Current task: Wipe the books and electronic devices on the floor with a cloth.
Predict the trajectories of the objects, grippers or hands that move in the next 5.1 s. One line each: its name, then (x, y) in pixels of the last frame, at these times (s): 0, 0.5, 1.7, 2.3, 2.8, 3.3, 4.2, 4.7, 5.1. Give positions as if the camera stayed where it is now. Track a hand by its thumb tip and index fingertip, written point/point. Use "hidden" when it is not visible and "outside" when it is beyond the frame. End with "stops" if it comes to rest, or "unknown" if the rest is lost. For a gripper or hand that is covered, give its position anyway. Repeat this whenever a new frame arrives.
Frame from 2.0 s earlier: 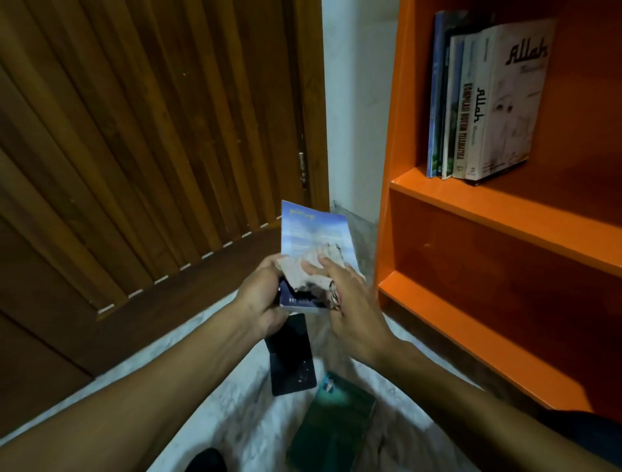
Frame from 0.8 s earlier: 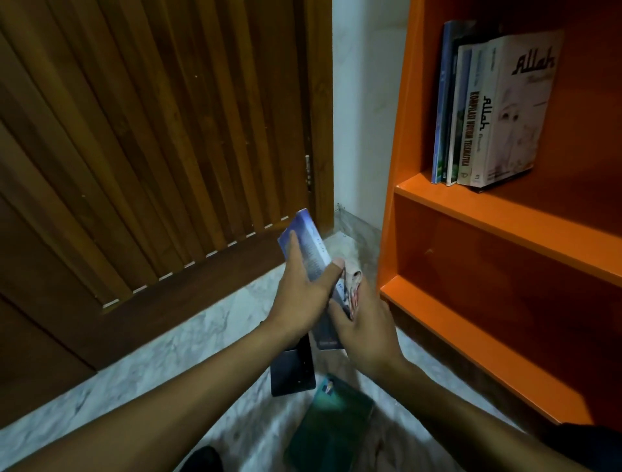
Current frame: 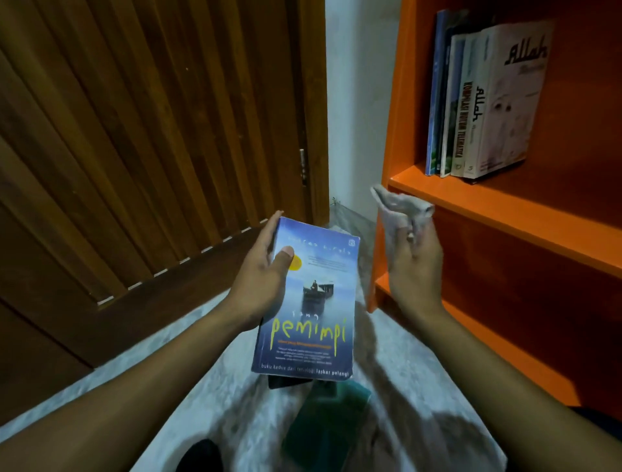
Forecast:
blue paperback book: (311, 297) (282, 266) (266, 271) (300, 273) (358, 198) (510, 103) (523, 114) stops
white cloth with red pattern: (400, 214) (311, 289) (271, 328) (338, 333) (395, 262) (553, 163) (570, 191) (394, 265) (341, 303)
left hand: (289, 246)/(279, 211) (249, 227)/(234, 206) (228, 231)/(232, 217) (273, 222)/(283, 212) (319, 222)/(320, 215) (459, 144)/(457, 134) (474, 140)/(473, 134) (322, 288)/(322, 287) (313, 409)/(296, 391)
right hand: (398, 221)/(393, 210) (340, 321)/(305, 296) (306, 344)/(270, 332) (328, 285)/(324, 281) (389, 208)/(389, 211) (575, 96)/(598, 83) (602, 145)/(593, 159) (388, 247)/(391, 244) (337, 281)/(339, 280)

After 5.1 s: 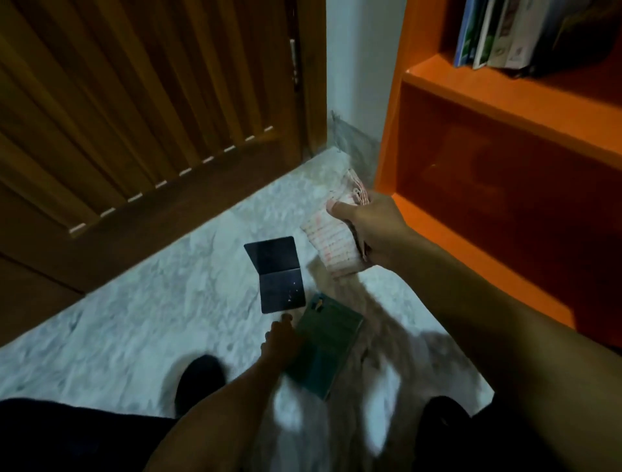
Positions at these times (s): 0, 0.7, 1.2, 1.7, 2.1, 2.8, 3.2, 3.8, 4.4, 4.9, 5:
white cloth with red pattern: (335, 232) (343, 238) (400, 215) (390, 204) (397, 195) (352, 175) (315, 252) (339, 165) (310, 267) (354, 267) (353, 270)
teal paperback book: (325, 345) (336, 339) (336, 230) (348, 182) (336, 192) (330, 186) (261, 176) (335, 206) (228, 145) (287, 194) (294, 201)
left hand: (305, 332)/(289, 316) (312, 338)/(310, 334) (298, 226)/(302, 232) (290, 178)/(301, 166) (294, 175)/(294, 173) (278, 162)/(289, 170) (227, 158)/(241, 164) (304, 175)/(311, 173) (195, 139)/(204, 133) (250, 175)/(264, 178) (266, 184)/(271, 182)
right hand: (331, 206)/(333, 205) (337, 212)/(336, 212) (415, 196)/(421, 194) (359, 197)/(367, 181) (366, 199)/(355, 186) (370, 219)/(334, 194) (336, 248)/(317, 251) (333, 206)/(327, 128) (330, 255)/(308, 246) (340, 219)/(328, 210) (335, 222)/(331, 212)

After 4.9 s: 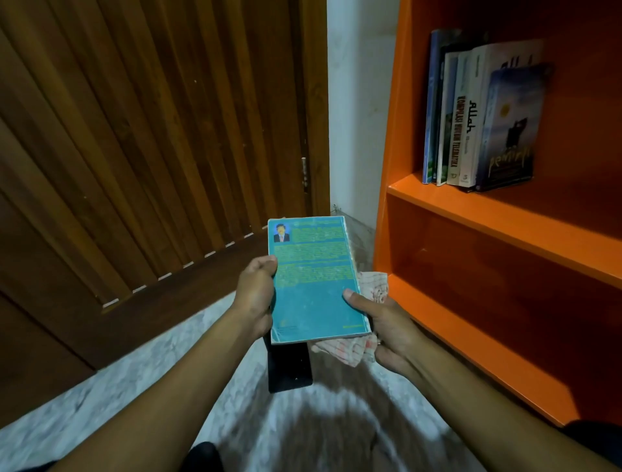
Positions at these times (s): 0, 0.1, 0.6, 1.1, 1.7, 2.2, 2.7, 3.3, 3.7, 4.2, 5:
white cloth with red pattern: (358, 336) (357, 339) (332, 296) (387, 256) (330, 292) (328, 326) (341, 255) (308, 346) (352, 331) (413, 247) (605, 175)
teal paperback book: (315, 278) (317, 282) (304, 255) (314, 291) (305, 279) (289, 287) (338, 317) (286, 270) (320, 274) (381, 194) (525, 118)
left hand: (276, 261)/(285, 263) (287, 268)/(290, 266) (304, 263)/(298, 247) (286, 251)/(289, 233) (274, 241)/(279, 227) (258, 248)/(266, 243) (319, 269)/(330, 256) (244, 235)/(253, 226) (288, 228)/(300, 218) (348, 200)/(354, 193) (496, 144)/(490, 131)
right hand: (345, 295)/(335, 288) (341, 298)/(338, 289) (323, 316)/(326, 274) (396, 247)/(392, 238) (354, 322)/(327, 294) (346, 311)/(332, 310) (347, 296)/(326, 260) (330, 340)/(307, 332) (346, 294)/(342, 288) (413, 209)/(416, 207) outside

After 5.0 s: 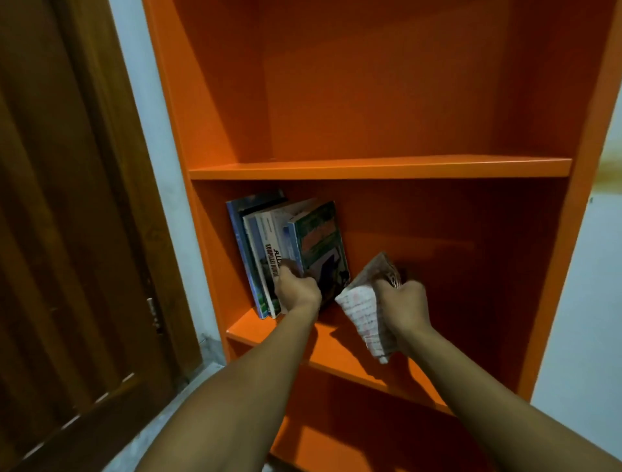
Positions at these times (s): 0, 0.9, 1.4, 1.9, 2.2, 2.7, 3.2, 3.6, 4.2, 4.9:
white cloth with red pattern: (369, 307) (254, 374) outside outside (210, 454) (180, 446) outside outside outside (171, 459)
left hand: (303, 280)/(297, 269) (187, 369)/(188, 355) outside outside outside outside (53, 465)/(73, 459) outside/(38, 468) (59, 454)/(81, 437) outside/(26, 457)
right hand: (376, 282)/(377, 302) (256, 357)/(261, 368) (184, 469)/(174, 471) (203, 471)/outside (211, 444)/(203, 443) (165, 444)/(178, 420) outside outside outside outside/(171, 442)

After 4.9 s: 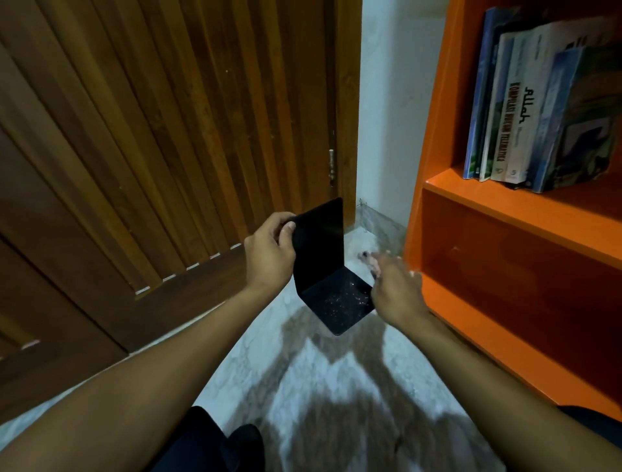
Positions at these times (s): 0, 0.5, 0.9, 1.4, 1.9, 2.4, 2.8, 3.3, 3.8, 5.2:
white cloth with red pattern: (374, 263) (322, 315) (330, 361) (385, 306) (365, 295) (397, 245) (343, 286) (352, 353) (373, 321) (348, 295)
black L-shaped metal bookend: (328, 271) (338, 265) (319, 268) (334, 283) (331, 271) (356, 298) (344, 259) (311, 265) (336, 273) (351, 259)
left hand: (289, 222)/(295, 217) (299, 216)/(308, 212) (274, 219)/(283, 212) (285, 226)/(291, 212) (320, 233)/(314, 201) (340, 237)/(357, 236) (301, 226)/(322, 226) (263, 217)/(279, 214) (314, 252)/(295, 223) (318, 253)/(327, 239)
right hand: (385, 282)/(374, 252) (331, 350)/(301, 317) (339, 359)/(330, 351) (365, 301)/(358, 300) (362, 291)/(359, 282) (365, 259)/(374, 223) (363, 327)/(318, 292) (369, 347)/(348, 342) (377, 293)/(373, 305) (359, 334)/(329, 290)

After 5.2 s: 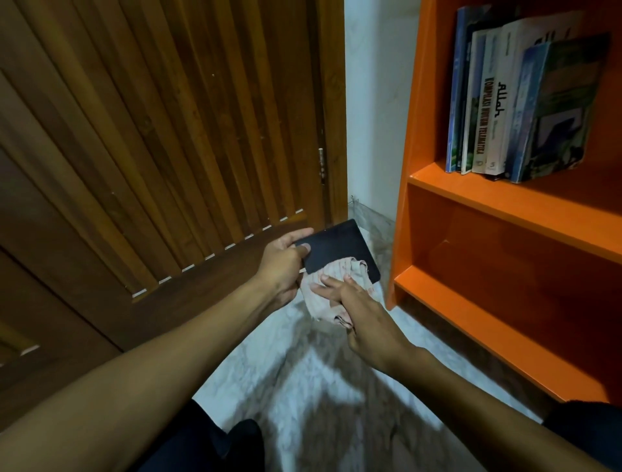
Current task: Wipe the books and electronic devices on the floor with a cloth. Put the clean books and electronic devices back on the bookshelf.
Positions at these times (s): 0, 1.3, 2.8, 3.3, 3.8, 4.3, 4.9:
white cloth with red pattern: (335, 287) (364, 377) hidden hidden hidden hidden hidden
black L-shaped metal bookend: (338, 253) (308, 281) (517, 163) outside outside outside (550, 120)
left hand: (306, 248)/(315, 234) (279, 257)/(291, 246) (475, 209)/(483, 216) (510, 152)/(488, 91) (546, 128)/(450, 114) (586, 94)/(471, 78) (522, 109)/(453, 64)
right hand: (347, 324)/(317, 283) (364, 378)/(365, 372) (531, 85)/(588, 35) outside outside (580, 172)/outside (518, 155)/(556, 107)

